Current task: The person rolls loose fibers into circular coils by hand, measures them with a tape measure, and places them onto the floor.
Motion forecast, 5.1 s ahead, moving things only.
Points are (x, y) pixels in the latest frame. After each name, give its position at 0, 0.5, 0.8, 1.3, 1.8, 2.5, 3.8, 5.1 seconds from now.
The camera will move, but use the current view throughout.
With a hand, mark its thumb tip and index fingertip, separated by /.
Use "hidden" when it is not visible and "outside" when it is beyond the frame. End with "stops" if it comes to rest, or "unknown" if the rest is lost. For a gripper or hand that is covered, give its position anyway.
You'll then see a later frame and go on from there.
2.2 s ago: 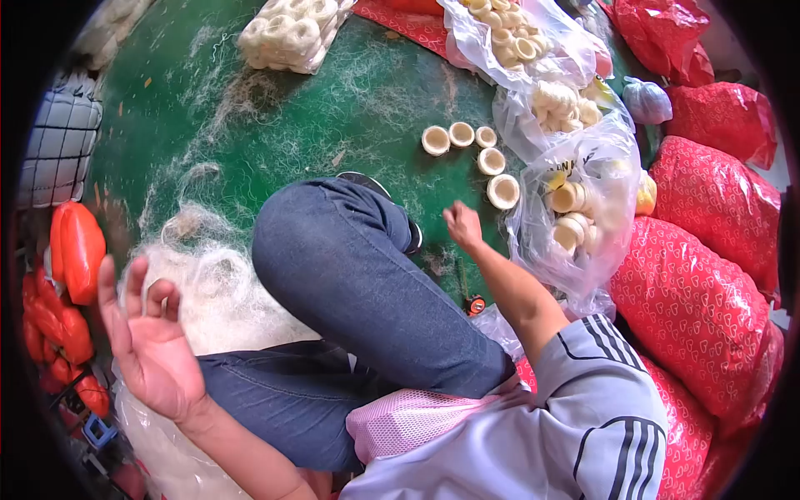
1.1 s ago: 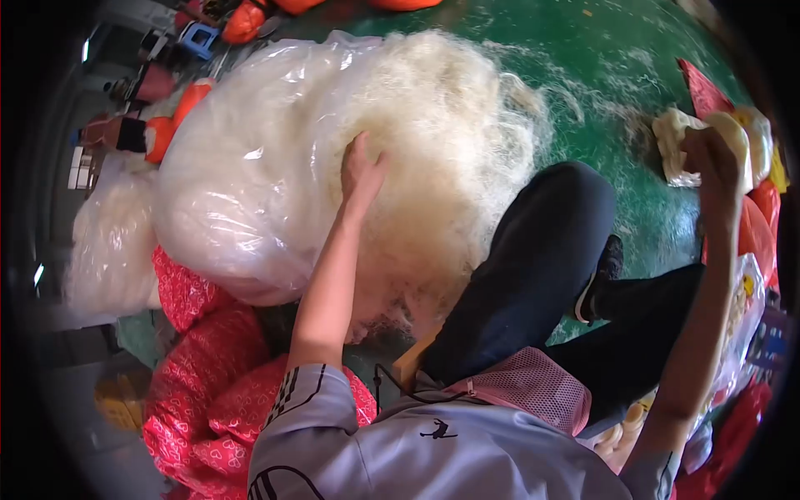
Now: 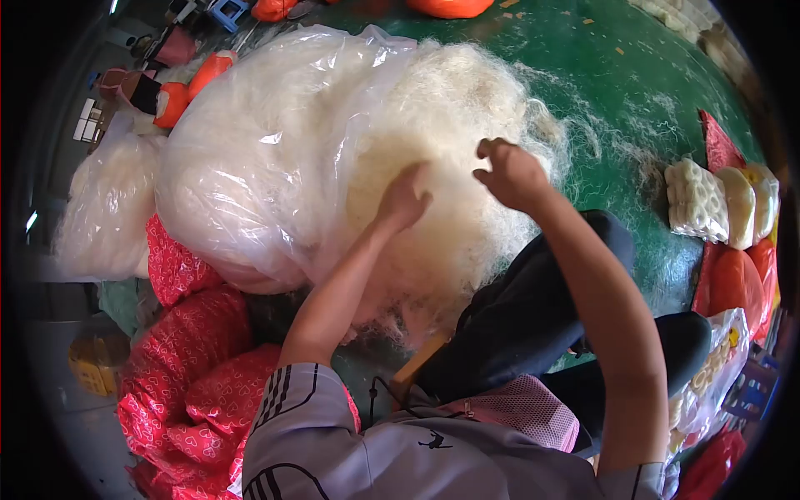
bunch of cream-white fibers: hidden hidden hidden (437, 89) (500, 41) (489, 58) (599, 66) (711, 160)
left hand: (425, 187)/(421, 161) (381, 119)/(366, 111) (354, 75)/(356, 76) (410, 94)/(387, 55) (379, 162)/(373, 149) (492, 104)/(479, 77) (566, 121)/(553, 130) (539, 90)/(553, 28)
right hand: (479, 173)/(485, 158) (493, 182)/(500, 172) (491, 167)/(497, 155) (432, 115)/(442, 103) (520, 37)/(515, 20) (485, 84)/(487, 86) (561, 102)/(552, 99) (729, 192)/(735, 185)

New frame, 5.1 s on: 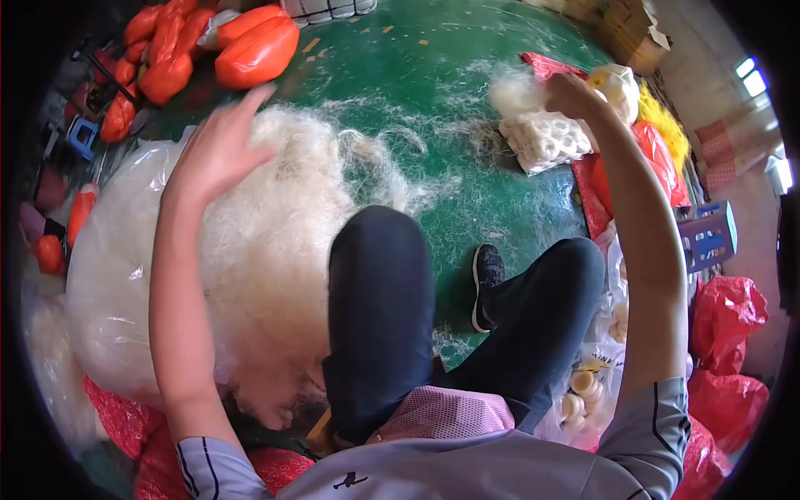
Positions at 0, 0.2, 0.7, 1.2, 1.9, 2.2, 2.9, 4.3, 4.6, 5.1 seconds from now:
bunch of cream-white fibers: (516, 92) (483, 115) (451, 80) (416, 43) (462, 108) (455, 120) (469, 141) (443, 157) stops
left hand: (272, 150)/(268, 86) (462, 118)/(465, 59) (418, 76)/(418, 59) (402, 39)/(397, 20) (457, 116)/(451, 94) (451, 124)/(451, 91) (447, 113)/(449, 78) (446, 134)/(443, 136) (448, 143)/(441, 142) (444, 145)/(437, 146)
right hand: (549, 108)/(554, 98) (515, 113)/(511, 101) (520, 94)/(543, 74) (439, 136)/(452, 115) (476, 116)/(487, 109) (476, 103)/(476, 74) (473, 118)/(473, 114) (450, 134)/(448, 129) (458, 145)/(457, 145) (455, 145)/(457, 148)

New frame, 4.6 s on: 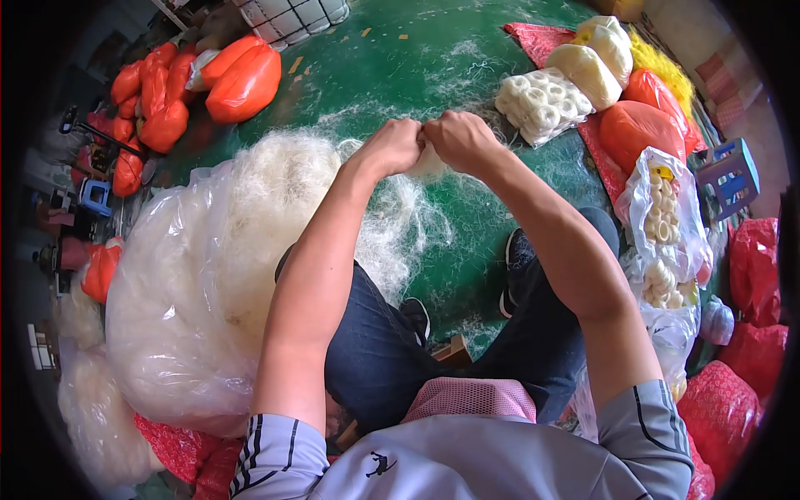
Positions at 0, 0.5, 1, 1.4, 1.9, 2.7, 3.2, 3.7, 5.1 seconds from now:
right hand: (435, 137)/(436, 137) (432, 138)/(437, 140) (439, 144)/(441, 146) (440, 139)/(443, 142) (441, 140)/(444, 143) (433, 129)/(417, 99) (434, 135)/(439, 135) (434, 136)/(436, 136) (432, 128)/(438, 127)

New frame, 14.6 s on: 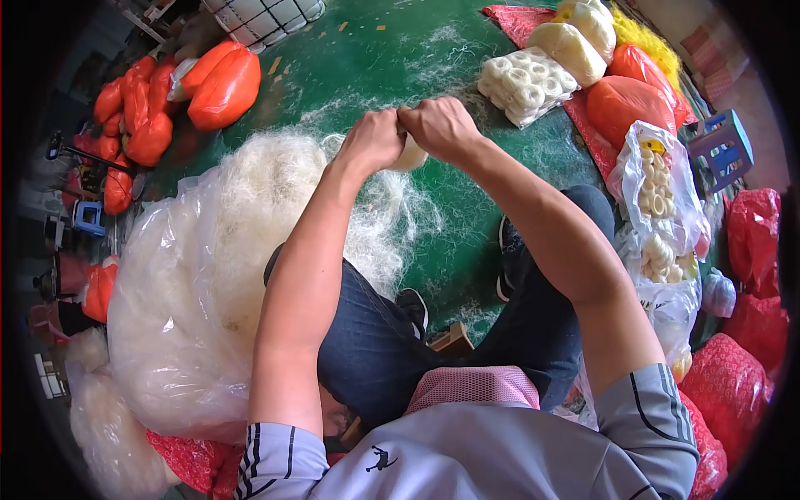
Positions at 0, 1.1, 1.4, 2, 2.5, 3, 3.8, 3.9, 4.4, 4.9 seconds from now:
bunch of cream-white fibers: (409, 147) (408, 145) (409, 143) (407, 130) (412, 129) (422, 128) (419, 124) (416, 123) (411, 118) (415, 106)
left hand: (396, 123)/(397, 121) (392, 121)/(397, 115) (395, 120)/(397, 119) (391, 115)/(393, 111) (397, 119)/(395, 112) (405, 118)/(405, 110) (401, 118)/(406, 106) (398, 116)/(402, 107) (405, 109)/(406, 114) (408, 91)/(414, 95)
right hand: (408, 122)/(412, 122) (411, 119)/(416, 119) (412, 119)/(416, 119) (416, 112)/(418, 110) (415, 116)/(423, 110) (422, 90)/(411, 87) (431, 92)/(430, 92) (438, 87)/(437, 88) (415, 113)/(427, 116) (418, 109)/(425, 108)

